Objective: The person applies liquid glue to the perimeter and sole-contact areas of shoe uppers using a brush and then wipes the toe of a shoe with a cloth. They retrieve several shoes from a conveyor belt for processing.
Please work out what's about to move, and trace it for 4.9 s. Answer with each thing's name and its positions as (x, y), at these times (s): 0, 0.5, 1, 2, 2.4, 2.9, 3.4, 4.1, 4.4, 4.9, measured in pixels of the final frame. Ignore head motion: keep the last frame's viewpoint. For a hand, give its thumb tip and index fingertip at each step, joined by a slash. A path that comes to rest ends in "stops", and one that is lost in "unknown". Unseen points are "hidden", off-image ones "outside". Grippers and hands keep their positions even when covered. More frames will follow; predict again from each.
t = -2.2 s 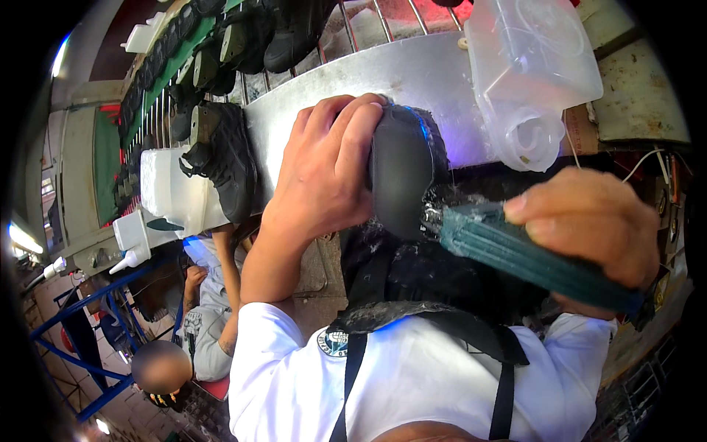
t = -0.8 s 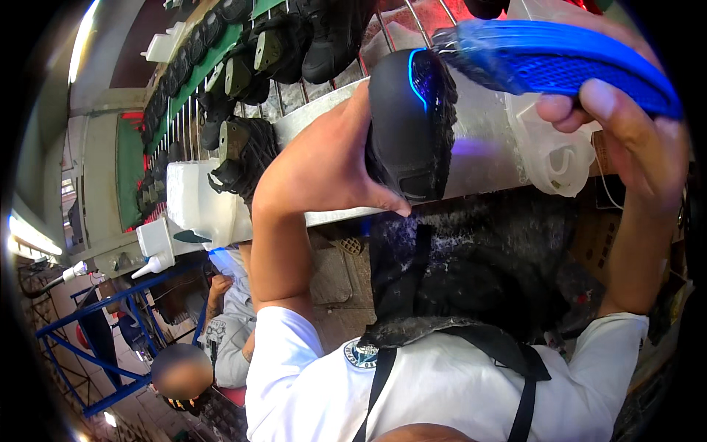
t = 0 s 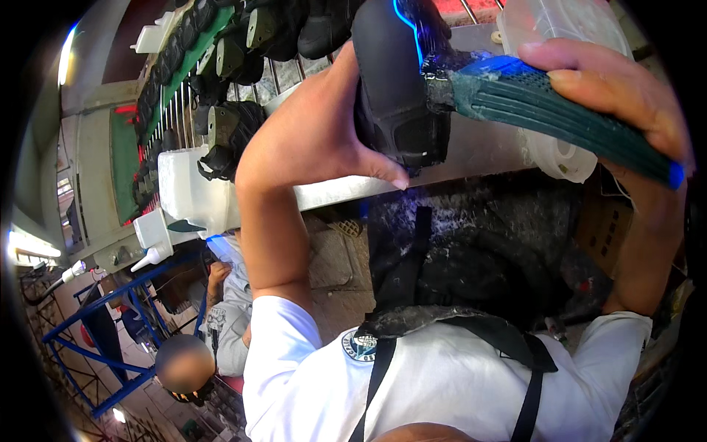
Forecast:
teal-handled glue brush: (552, 108) (520, 132) (504, 145) (552, 124) (551, 47) (496, 116) (472, 132) (472, 122) (479, 114) (513, 67)
black sneaker upper on a last: (402, 83) (397, 105) (388, 108) (392, 92) (395, 94) (390, 104) (385, 115) (382, 109) (377, 96) (381, 78)
left hand: (399, 179)/(405, 55) (402, 162)/(390, 30) (402, 136)/(363, 18) (327, 100)/(324, 110) (347, 71)/(335, 77) (339, 53)/(328, 74) (332, 44)/(319, 72) (327, 57)/(313, 81) (331, 72)/(318, 96) (353, 93)/(334, 112)
right hand: (595, 139)/(558, 82) (551, 149)/(529, 109) (521, 153)/(508, 122) (569, 156)/(547, 98) (538, 70)/(514, 11) (513, 132)/(487, 98) (487, 145)/(461, 124) (473, 134)/(463, 97) (478, 124)/(464, 95) (531, 76)/(507, 56)

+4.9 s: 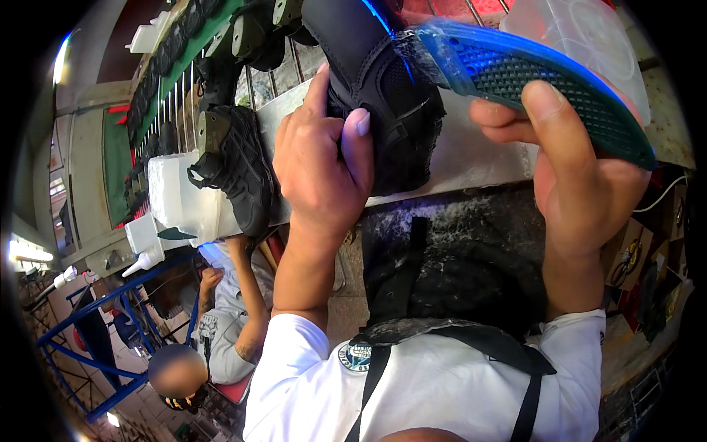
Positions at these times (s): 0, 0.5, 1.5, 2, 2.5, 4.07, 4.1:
teal-handled glue brush: (525, 83) (625, 191) (545, 137) (566, 206) (581, 224) (558, 265) (557, 270)
black sneaker upper on a last: (381, 88) (361, 101) (430, 199) (420, 201) (427, 200) (420, 188) (419, 189)
left hand: (352, 104)/(330, 123) (382, 186)/(314, 93) (409, 201)/(393, 104) (387, 220)/(377, 106) (396, 221)/(379, 104) (404, 176)/(387, 78) (403, 175)/(388, 79)
right hand: (545, 94)/(518, 70) (635, 188)/(636, 168) (586, 164)/(548, 145) (567, 238)/(572, 179) (569, 237)/(586, 181) (556, 288)/(549, 243) (556, 291)/(548, 247)

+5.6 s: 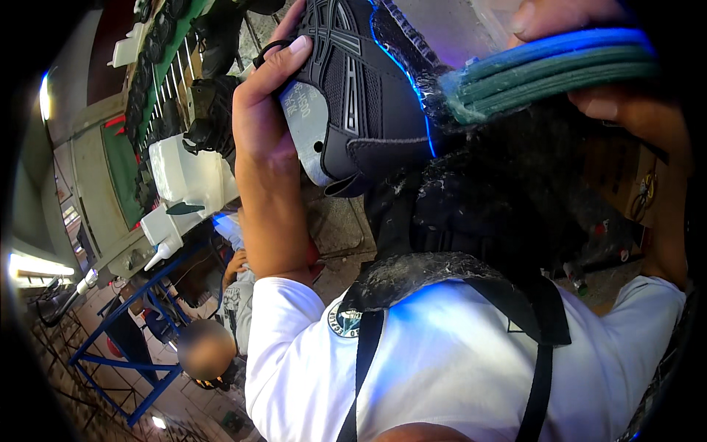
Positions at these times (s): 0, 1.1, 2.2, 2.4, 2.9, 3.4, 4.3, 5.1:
teal-handled glue brush: (541, 75) (594, 16) (602, 67) (598, 75) (567, 32) hidden (644, 96) (633, 112)
black sneaker upper on a last: (359, 88) (373, 94) (411, 128) (412, 128) (400, 140) (262, 10) hidden hidden
left hand: (282, 46)/(309, 6) (315, 116)/(374, 103) (422, 149)/(451, 165) (420, 149)/(449, 165) (367, 112)/(416, 101) (252, 5)/outside unknown
right hand: (559, 105)/(505, 39) (593, 80)/(521, 6) (602, 72)/(572, 22) (617, 99)/(607, 94) (542, 26)/(539, 24) unknown

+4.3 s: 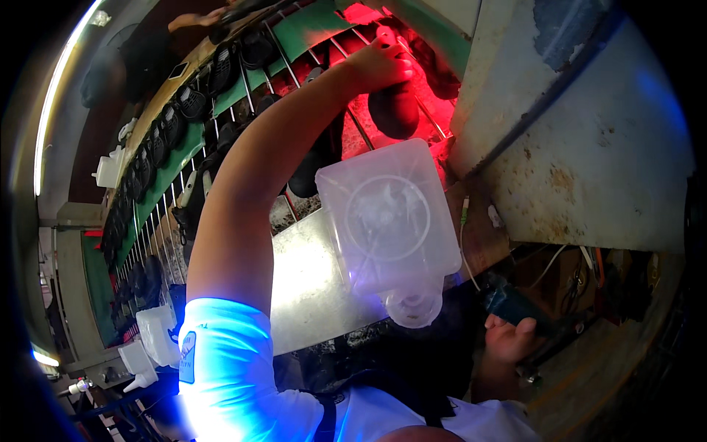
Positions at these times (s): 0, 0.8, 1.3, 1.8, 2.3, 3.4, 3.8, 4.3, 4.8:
teal-handled glue brush: (510, 303) (504, 310) (486, 332) (475, 322) (436, 300) (442, 295) (449, 292) (352, 321) (346, 364)
black sneaker upper on a last: (392, 94) (339, 125) (339, 125) (339, 125) hidden hidden hidden hidden hidden
black sneaker upper on a last: (224, 186) (224, 186) (262, 161) (219, 258) (234, 282) (225, 278) (225, 292) (305, 336) (308, 336)
left hand: (394, 76)/(406, 74) (211, 111)/(208, 119) (267, 142)/(256, 122) (231, 287)/(177, 269) (266, 334)/(223, 291) (254, 311)/(226, 284) (267, 312)/(240, 289) (288, 357)/(275, 353) (301, 359)/(282, 357)
right hand: (533, 329)/(506, 311) (529, 326)/(503, 307) (506, 354)/(485, 334) (490, 338)/(480, 310) (428, 305)/(436, 285) (435, 297)/(441, 285) (449, 291)/(448, 283) (371, 321)/(353, 318) (351, 370)/(340, 353)

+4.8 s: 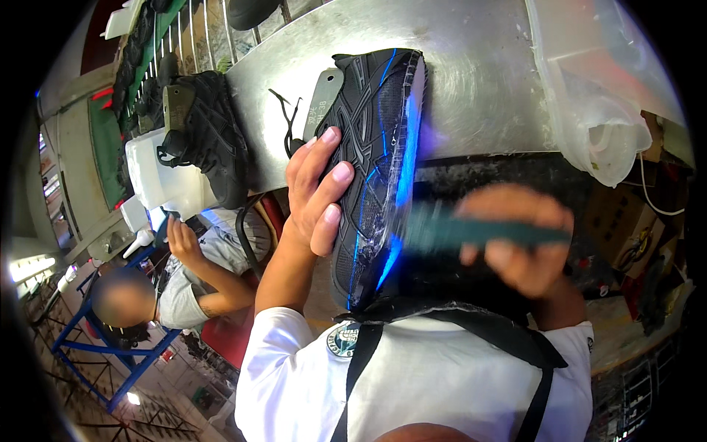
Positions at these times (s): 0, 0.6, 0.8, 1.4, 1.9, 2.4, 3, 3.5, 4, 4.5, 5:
teal-handled glue brush: (481, 230) (484, 160) (493, 132) (499, 119) (493, 197) (490, 229) (503, 268) (485, 349) (539, 291) (586, 260) (537, 385)
black sneaker upper on a last: (370, 171) (374, 171) (378, 171) (378, 171) (377, 168) (384, 168) (388, 171) (395, 176) (400, 168) (408, 169) (420, 163)
left hand: (368, 204)/(343, 191) (365, 223)/(349, 202) (363, 215)/(349, 203) (361, 204)/(350, 209) (355, 203)/(349, 201) (366, 199)/(362, 202) (373, 191)/(373, 196) (375, 175)/(376, 175) (367, 157)/(369, 112) (378, 153)/(391, 118) (384, 144)/(395, 80)
right hand: (486, 245)/(475, 204) (480, 173)/(480, 148) (482, 144)/(481, 116) (484, 128)/(483, 100) (477, 210)/(480, 182) (480, 237)/(479, 209) (493, 273)/(496, 240) (478, 353)/(501, 322) (515, 309)/(532, 254) (589, 291)/(586, 227) (522, 408)/(556, 355)

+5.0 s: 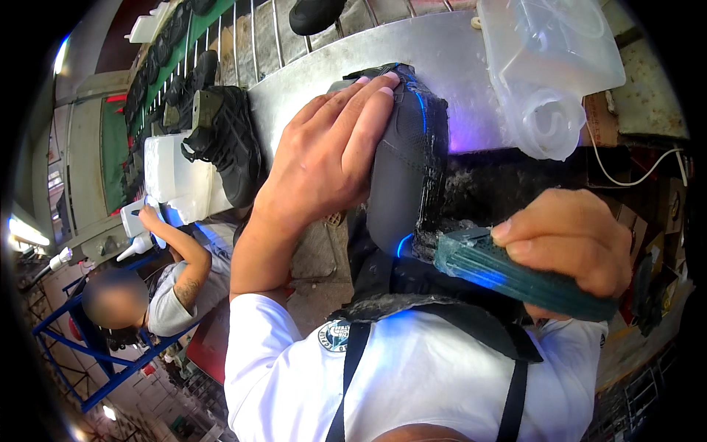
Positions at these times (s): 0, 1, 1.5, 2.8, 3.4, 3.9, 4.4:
teal-handled glue brush: (517, 271) (614, 160) (465, 133) (454, 95) (464, 97) (452, 70) (479, 17)
black sneaker upper on a last: (405, 164) (431, 75) (362, 61) (358, 86) (356, 84) (356, 73) (360, 59)
left hand: (378, 136)/(387, 86) (383, 119)/(410, 23) (348, 129)/(361, 51) (350, 91)/(347, 19) (351, 99)/(354, 16) (344, 96)/(345, 20) (353, 112)/(339, 25)
right hand: (511, 296)/(523, 242) (596, 182)/(579, 126) (476, 157)/(457, 125) (467, 103)/(443, 77) (471, 103)/(455, 70) (448, 81)/(439, 58) (473, 26)/(458, 9)

